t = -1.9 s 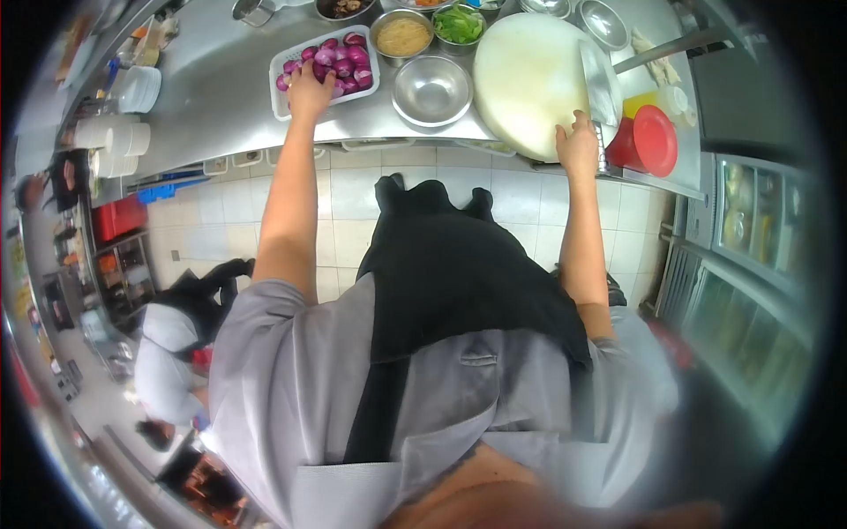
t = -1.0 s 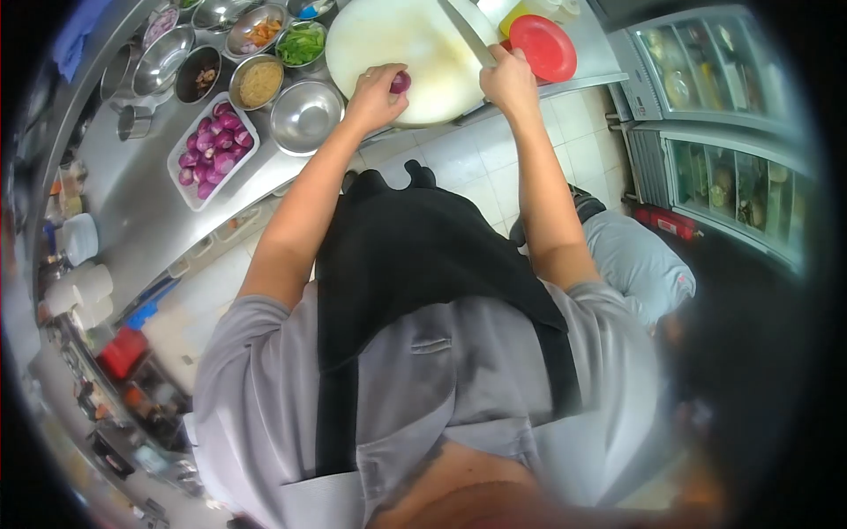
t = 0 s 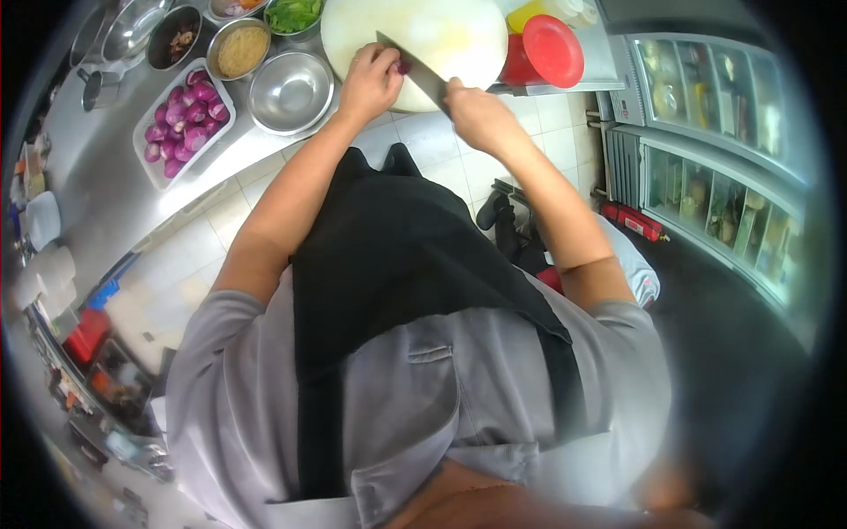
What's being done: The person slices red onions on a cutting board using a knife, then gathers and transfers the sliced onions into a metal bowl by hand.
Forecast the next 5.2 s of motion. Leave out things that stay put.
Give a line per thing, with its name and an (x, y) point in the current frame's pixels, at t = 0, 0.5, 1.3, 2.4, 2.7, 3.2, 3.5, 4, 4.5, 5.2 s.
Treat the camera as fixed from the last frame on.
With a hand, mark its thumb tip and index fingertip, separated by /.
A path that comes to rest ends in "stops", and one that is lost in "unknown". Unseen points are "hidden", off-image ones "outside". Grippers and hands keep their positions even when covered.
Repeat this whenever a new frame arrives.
steel kitchen knife: (422, 77) (462, 75) (456, 84) (442, 85) (440, 84) (439, 78) (443, 79) (429, 79) (448, 79) (436, 77)
small peeled red onion: (398, 65) (406, 68) (414, 76) (416, 77) (414, 77) (412, 78) (412, 78) (411, 78) (406, 74) (414, 77)
left hand: (396, 66)/(396, 56) (403, 75)/(412, 55) (412, 78)/(417, 64) (410, 74)/(416, 68) (408, 73)/(412, 68) (406, 75)/(410, 71) (406, 75)/(408, 69) (408, 77)/(408, 72) (394, 69)/(399, 60) (402, 77)/(412, 70)
right hand: (459, 100)/(459, 99) (496, 100)/(499, 100) (494, 117)/(489, 110) (472, 109)/(477, 110) (482, 114)/(476, 109) (480, 110)/(474, 107) (477, 107)/(478, 108) (460, 103)/(456, 100) (481, 106)/(480, 103) (475, 106)/(470, 101)

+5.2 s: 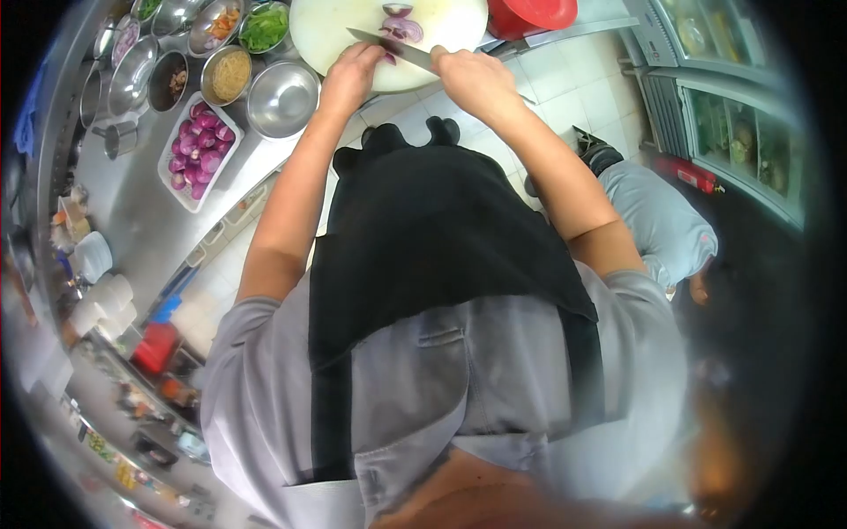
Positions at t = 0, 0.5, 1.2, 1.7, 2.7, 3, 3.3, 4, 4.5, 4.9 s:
steel kitchen knife: (402, 52) (400, 54) (397, 55) (415, 61) (428, 34) (414, 44) (412, 51) (400, 51) stops
red onion half: (397, 9) (397, 9) (397, 9) (397, 9) (370, 49) (378, 57) stops
pile of red onion slices: (402, 29) (402, 29) (402, 29) (402, 29) (411, 6) (408, 16) stops
left hand: (376, 59)/(384, 50) (374, 60)/(381, 51) (373, 60)/(380, 52) (331, 1)/outside (373, 52)/(357, 33) (377, 62)/(377, 48) (379, 59)/(382, 50) (374, 57)/(379, 50) stops
right hand: (452, 70)/(448, 65) (434, 68)/(444, 67) (433, 67)/(447, 66) (455, 76)/(464, 76) (472, 54)/(468, 50) (460, 65)/(457, 59) (466, 72)/(462, 66) (447, 72)/(444, 68) (448, 73)/(445, 69) (440, 76)/(438, 71)

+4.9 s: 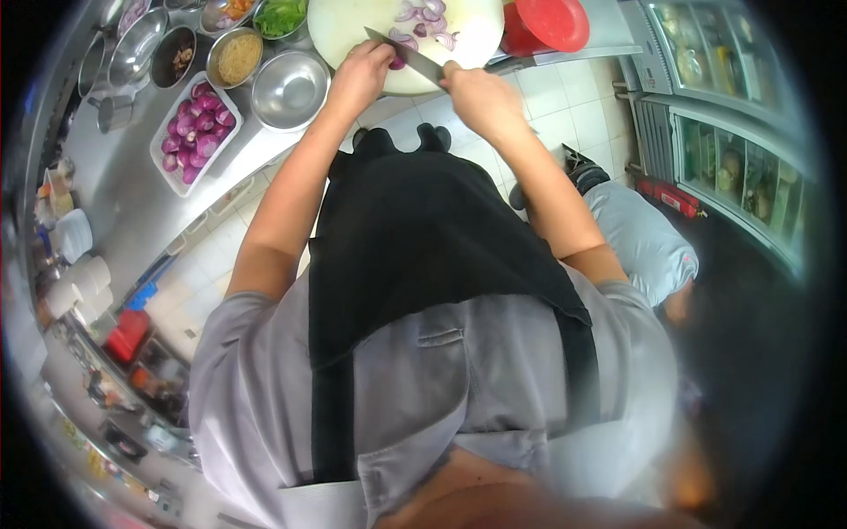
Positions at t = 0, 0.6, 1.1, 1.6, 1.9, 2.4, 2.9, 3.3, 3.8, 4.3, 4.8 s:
steel kitchen knife: (414, 58) (411, 60) (431, 41) (424, 55) (423, 60) (414, 56) (408, 59) (433, 24) (495, 55) (446, 76) (435, 9)
left hand: (389, 60)/(392, 54) (388, 63)/(390, 56) (400, 60)/(390, 52) (383, 62)/(397, 54) (384, 60)/(397, 56) (380, 62)/(392, 54) (383, 64)/(389, 55) (382, 40)/(383, 33) (461, 79)/(460, 29) (318, 43)/(292, 10) (189, 133)/(175, 123)
right hand: (456, 85)/(453, 80) (450, 84)/(448, 81) (467, 64)/(470, 63) (460, 77)/(465, 77) (470, 85)/(464, 81) (464, 78)/(462, 74) (446, 79)/(451, 75) (488, 63)/(479, 55) (523, 89)/(503, 68) (491, 81)/(489, 77) (470, 20)/(478, 16)

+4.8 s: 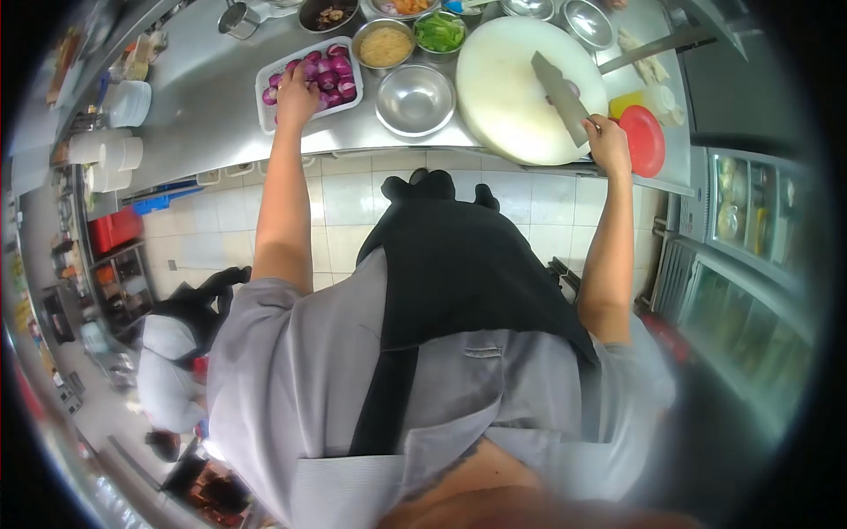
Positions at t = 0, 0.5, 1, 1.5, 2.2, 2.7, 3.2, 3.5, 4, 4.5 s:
steel kitchen knife: (562, 98) (544, 122) (557, 133) (550, 137) (562, 133) (557, 138) (545, 132) stops
small peeled red onion: hidden (312, 96) (514, 119) (513, 122) (522, 122) stops
left hand: (310, 81)/(302, 63) (327, 96)/(312, 88) (524, 128)/(517, 92) (510, 124)/(513, 113) (520, 127)/(526, 113) (520, 126)/(527, 120) stops
right hand: (585, 120)/(590, 119) (568, 148)/(574, 154) (582, 156)/(584, 160) (583, 168)/(582, 168) (581, 165)/(583, 168) (585, 173)/(582, 165) (573, 168)/(571, 162) (574, 168)/(570, 162) (576, 166)/(571, 160) (571, 159)/(568, 156)

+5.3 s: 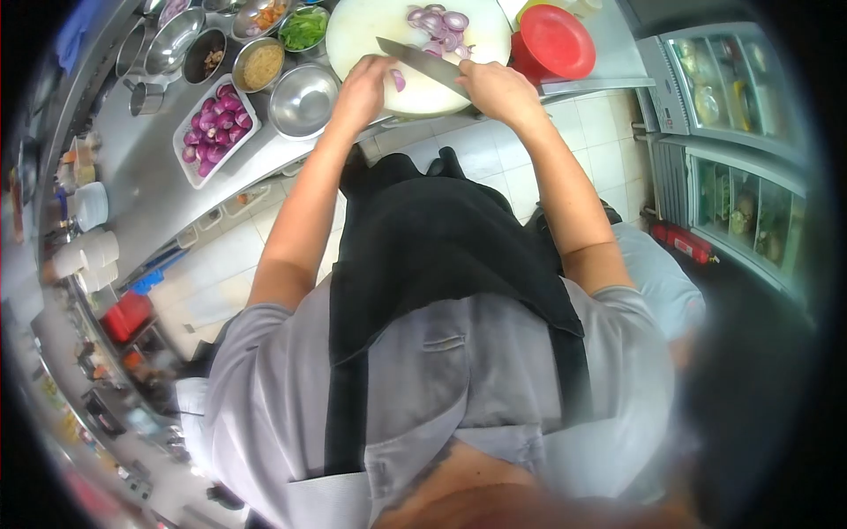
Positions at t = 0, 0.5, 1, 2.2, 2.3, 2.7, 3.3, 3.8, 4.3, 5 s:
steel kitchen knife: (426, 65) (423, 71) (421, 74) (423, 72) (417, 76) (423, 64) (427, 87) (433, 43) (424, 65) (426, 68)
red onion half: (431, 49) (431, 49) (431, 49) (431, 49) (431, 49) (431, 49) (396, 43) (366, 40) (398, 77) (401, 76)
left hand: (378, 70)/(383, 58) (392, 81)/(401, 77) (392, 81)/(400, 75) (388, 80)/(395, 74) (388, 79)/(395, 73) (368, 66)/(368, 59) (439, 56)/(439, 43) (382, 57)/(385, 40) (397, 79)/(399, 65) (399, 75)/(401, 66)
right hand: (465, 79)/(469, 75) (460, 83)/(468, 81) (466, 92)/(462, 89) (463, 88)/(468, 84) (456, 92)/(459, 88) (459, 89)/(469, 89) (453, 105)/(455, 100) (466, 67)/(467, 63) (464, 86)/(460, 80) (461, 86)/(467, 81)

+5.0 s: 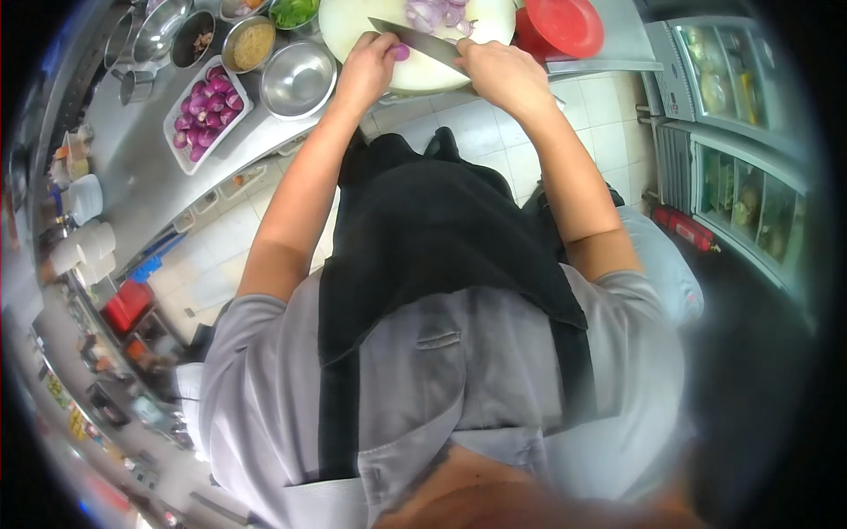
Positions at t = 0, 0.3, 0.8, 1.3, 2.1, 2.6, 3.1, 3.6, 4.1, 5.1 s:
steel kitchen knife: (425, 42) (416, 38) (415, 42) (410, 41) (426, 51) (426, 36) (439, 53) (429, 50) (420, 55) (416, 53)
red onion half: (398, 52) (398, 51) (398, 52) (397, 52) (401, 50) (393, 56) (348, 52) (383, 59) (397, 59) (395, 59)
left hand: (396, 50)/(398, 41) (394, 49)/(397, 41) (392, 49)/(394, 42) (391, 50)/(393, 44) (401, 56)/(401, 41) (398, 58)/(396, 46) (363, 51)/(347, 40) (379, 60)/(387, 54) (388, 58)/(397, 52) (388, 60)/(391, 54)

